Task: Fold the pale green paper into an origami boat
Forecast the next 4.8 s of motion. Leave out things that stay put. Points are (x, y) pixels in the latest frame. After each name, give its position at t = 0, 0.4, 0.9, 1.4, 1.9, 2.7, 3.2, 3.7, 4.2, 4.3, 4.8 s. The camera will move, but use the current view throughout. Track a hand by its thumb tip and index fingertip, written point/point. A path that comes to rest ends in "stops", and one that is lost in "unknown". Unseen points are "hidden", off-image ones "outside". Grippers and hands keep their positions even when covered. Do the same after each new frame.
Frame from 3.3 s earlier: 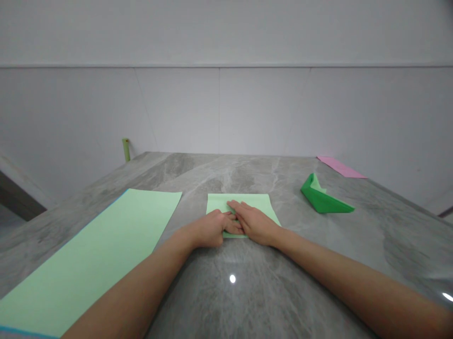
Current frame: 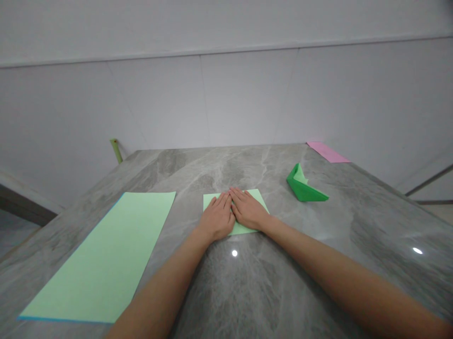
folded pale green paper: (235, 213) (235, 212) (239, 213) (241, 223) (239, 242) (237, 255) (224, 235) (242, 243) (248, 248) (249, 248) (249, 252)
left hand: (233, 212)/(232, 196) (231, 210)/(231, 194) (217, 206)/(217, 192) (228, 227)/(220, 205) (208, 213)/(204, 199) (207, 210)/(205, 222) (189, 201)/(189, 213) (208, 209)/(208, 215) (214, 215)/(212, 218) (214, 216)/(214, 220) (216, 219)/(213, 225)
right hand: (232, 205)/(228, 192) (234, 204)/(231, 191) (257, 199)/(252, 189) (257, 217)/(259, 202) (232, 224)/(235, 214) (225, 214)/(226, 218) (257, 202)/(256, 209) (238, 198)/(239, 201) (219, 213)/(219, 217) (220, 214)/(220, 218) (219, 217)/(220, 221)

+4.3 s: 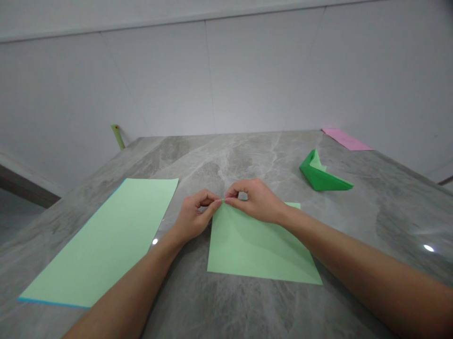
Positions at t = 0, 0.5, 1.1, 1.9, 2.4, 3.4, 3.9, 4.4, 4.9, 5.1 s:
folded pale green paper: (260, 238) (260, 243) (255, 241) (255, 246) (258, 243) (257, 243) (237, 226) (251, 234) (255, 253) (252, 245)
left hand: (220, 203)/(219, 207) (222, 206)/(219, 213) (215, 206)/(211, 215) (219, 201)/(212, 215) (222, 204)/(219, 215) (221, 205)/(219, 215) (200, 192)/(197, 203) (215, 199)/(211, 209) (220, 203)/(219, 212) (217, 201)/(216, 210)
right hand: (227, 200)/(227, 205) (226, 204)/(227, 208) (232, 202)/(231, 207) (229, 204)/(230, 206) (227, 204)/(227, 207) (228, 204)/(227, 208) (256, 190)/(253, 196) (257, 185)/(256, 189) (227, 203)/(225, 206) (234, 203)/(232, 206)

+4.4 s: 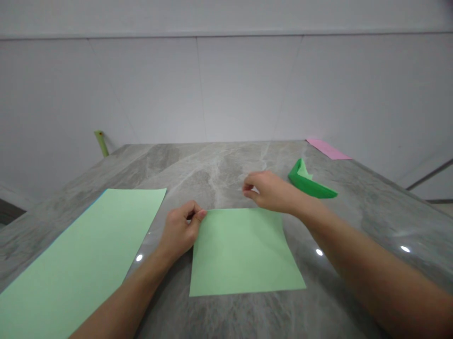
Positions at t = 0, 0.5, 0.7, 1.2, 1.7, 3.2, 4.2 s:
folded pale green paper: (242, 248) (247, 271) (243, 261) (223, 234) (243, 238) (242, 251) (238, 238)
left hand: (204, 211)/(201, 222) (210, 215)/(209, 225) (207, 213)/(205, 223) (184, 197)/(180, 209) (200, 204)/(197, 218) (231, 253)/(236, 223) (233, 229)/(223, 205)
right hand: (248, 195)/(247, 199) (217, 215)/(215, 218) (225, 214)/(222, 218) (260, 191)/(256, 195) (231, 195)/(230, 196) (265, 232)/(257, 210) (245, 209)/(237, 192)

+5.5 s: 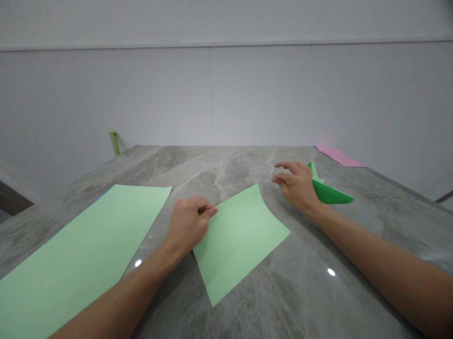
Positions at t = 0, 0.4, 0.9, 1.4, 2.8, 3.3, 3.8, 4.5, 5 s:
folded pale green paper: (236, 239) (251, 252) (262, 224) (261, 240) (241, 236) (238, 233) stops
left hand: (215, 209)/(216, 216) (230, 218)/(228, 226) (205, 199)/(204, 207) (228, 210)/(227, 215) (227, 225)/(227, 201) (231, 235)/(226, 210) (226, 228)/(229, 209) (229, 229)/(217, 208) (223, 227)/(208, 208)
right hand: (274, 177)/(273, 181) (240, 211)/(236, 216) (259, 189)/(254, 195) (240, 207)/(238, 209) (241, 211)/(234, 196) (231, 245)/(229, 210) (233, 228)/(230, 206) (230, 235)/(233, 206) (246, 227)/(259, 203)

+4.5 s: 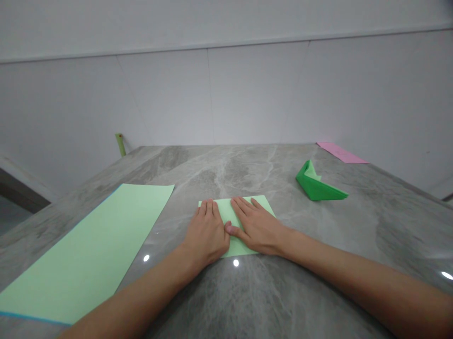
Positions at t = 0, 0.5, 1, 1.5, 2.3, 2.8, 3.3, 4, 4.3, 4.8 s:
folded pale green paper: (236, 225) (237, 225) (250, 243) (234, 212) (229, 215) (235, 260) (234, 289) (240, 293) (240, 290) (250, 285)
left hand: (227, 224)/(216, 205) (221, 222)/(207, 204) (232, 241)/(228, 206) (217, 206)/(188, 178) (217, 203)/(216, 211) (218, 205)/(217, 208) (227, 229)/(214, 237) (226, 225)/(209, 232) (225, 227)/(210, 233) (225, 220)/(211, 228)
right hand: (227, 228)/(230, 202) (243, 222)/(256, 200) (246, 223)/(254, 209) (243, 199)/(246, 209) (249, 183)/(256, 192) (235, 205)/(251, 216) (225, 226)/(231, 232) (223, 226)/(229, 232) (222, 231)/(228, 235) (225, 226)/(230, 231)

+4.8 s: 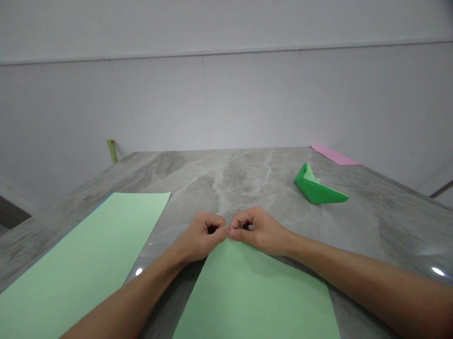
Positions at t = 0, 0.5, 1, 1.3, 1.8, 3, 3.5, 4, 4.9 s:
folded pale green paper: (259, 305) (242, 262) (255, 243) (268, 249) (268, 251) (238, 239) (233, 236) (234, 232) (230, 235)
left hand: (228, 230)/(213, 240) (203, 209)/(188, 224) (220, 217)/(212, 232) (231, 225)/(224, 237) (230, 223)/(224, 233) (203, 205)/(201, 218) (198, 200)/(194, 216) (202, 199)/(202, 211) (200, 204)/(198, 210)
right hand: (228, 237)/(234, 242) (249, 214)/(251, 219) (251, 202)/(246, 205) (235, 220)/(233, 222) (234, 217)/(233, 218) (252, 200)/(250, 202) (260, 194)/(260, 200) stops

